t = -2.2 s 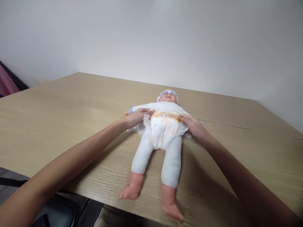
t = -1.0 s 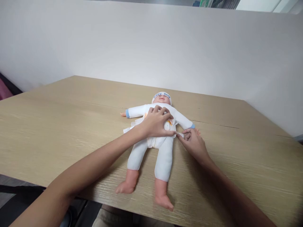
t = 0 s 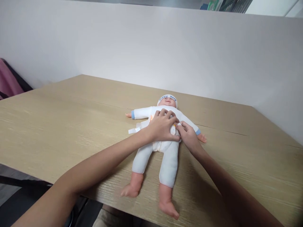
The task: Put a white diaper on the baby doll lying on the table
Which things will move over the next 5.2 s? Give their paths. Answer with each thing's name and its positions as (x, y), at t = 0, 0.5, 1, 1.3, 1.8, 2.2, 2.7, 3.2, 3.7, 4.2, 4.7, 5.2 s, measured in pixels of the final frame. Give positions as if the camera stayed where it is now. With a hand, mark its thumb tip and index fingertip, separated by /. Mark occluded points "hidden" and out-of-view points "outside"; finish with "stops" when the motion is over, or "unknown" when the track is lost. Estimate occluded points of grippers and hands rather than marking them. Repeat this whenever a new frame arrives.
left hand: (179, 137)/(177, 122) (179, 136)/(177, 123) (150, 120)/(152, 115) (150, 120)/(149, 121) (145, 120)/(144, 119) (138, 130)/(130, 131) (156, 115)/(149, 121) (154, 116)/(153, 116) (152, 122)/(150, 121) (157, 152)/(148, 149) (156, 147)/(152, 147) (154, 146)/(149, 142)
right hand: (176, 124)/(182, 130) (177, 139)/(174, 125) (174, 133)/(171, 122) (154, 119)/(154, 113) (151, 121)/(153, 114) (149, 124)/(153, 114) (148, 123)/(152, 112) (157, 117)/(154, 111) (168, 121)/(159, 113) (164, 152)/(167, 154) (163, 156)/(162, 150) (163, 152)/(168, 147)

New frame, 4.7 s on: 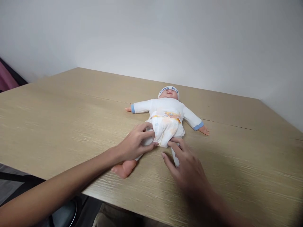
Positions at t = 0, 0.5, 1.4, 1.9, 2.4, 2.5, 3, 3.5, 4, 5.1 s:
baby doll in white outfit: (165, 122) (165, 122) (165, 122) (165, 122) (165, 122) (165, 122) (165, 122) (165, 122) (165, 122) (223, 198)
white diaper with orange print: (165, 129) (164, 130) (164, 131) (164, 132) (164, 131) (164, 131) (164, 132) (164, 131) (166, 131) outside
left hand: (159, 143)/(154, 143) (156, 142)/(150, 138) (158, 136)/(157, 136) (156, 132)/(155, 135) (157, 145)/(157, 131) (156, 144)/(158, 131) (153, 131)/(156, 131) (152, 130)/(149, 134) (145, 115)/(143, 112) (153, 159)/(137, 141)
right hand: (165, 152)/(164, 146) (165, 148)/(170, 143) (168, 144)/(170, 147) (171, 142)/(174, 148) (168, 147)/(172, 145) (169, 147)/(172, 145) (171, 143)/(174, 147) (172, 141)/(174, 143) (193, 127)/(196, 123) unknown

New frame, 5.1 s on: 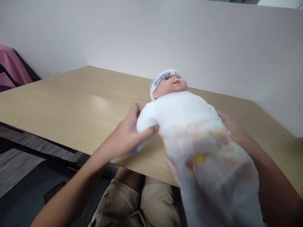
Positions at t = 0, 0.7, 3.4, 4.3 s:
baby doll in white outfit: (201, 148) outside outside outside
white diaper with orange print: (213, 170) outside (170, 199) (161, 193)
left hand: (157, 127)/(146, 117) outside outside outside

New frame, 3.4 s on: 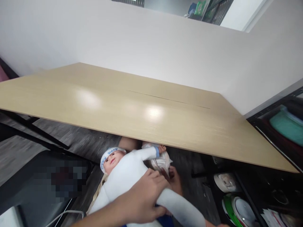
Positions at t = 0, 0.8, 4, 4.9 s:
white diaper with orange print: (161, 163) (153, 161) (158, 166) (158, 164)
left hand: (171, 217)/(170, 194) (166, 226)/(165, 199) (177, 207)/(170, 195) (175, 206)/(167, 192)
right hand: (160, 168)/(161, 166) (155, 154)/(160, 146) (159, 142)/(157, 141) (163, 143)/(165, 141)

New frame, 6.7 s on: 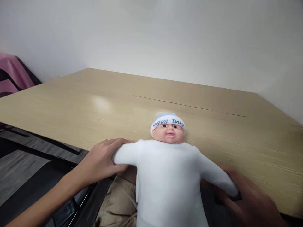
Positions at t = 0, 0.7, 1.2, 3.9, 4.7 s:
baby doll in white outfit: (169, 192) (169, 120) (168, 106) (170, 113) (170, 113)
white diaper with orange print: (171, 192) (171, 192) hidden outside (156, 209)
left hand: (126, 160)/(132, 144) (148, 107)/(142, 104) (149, 98)/(146, 93) unknown
right hand: (215, 183)/(213, 170) (189, 115)/(195, 118) (186, 103)/(190, 105) outside (165, 219)/(169, 197)

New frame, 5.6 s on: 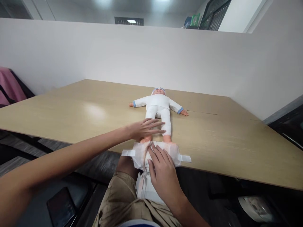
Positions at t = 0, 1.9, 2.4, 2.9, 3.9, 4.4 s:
baby doll in white outfit: (158, 108) (162, 92) (155, 97) (156, 105) stops
white diaper with orange print: (154, 163) hidden (154, 125) (154, 125) (152, 126) (158, 110)
left hand: (143, 134)/(165, 133) (162, 96)/(171, 89) (161, 103)/(169, 97) (143, 123)/(149, 118) (142, 133)/(144, 127) (147, 101)/(147, 102)

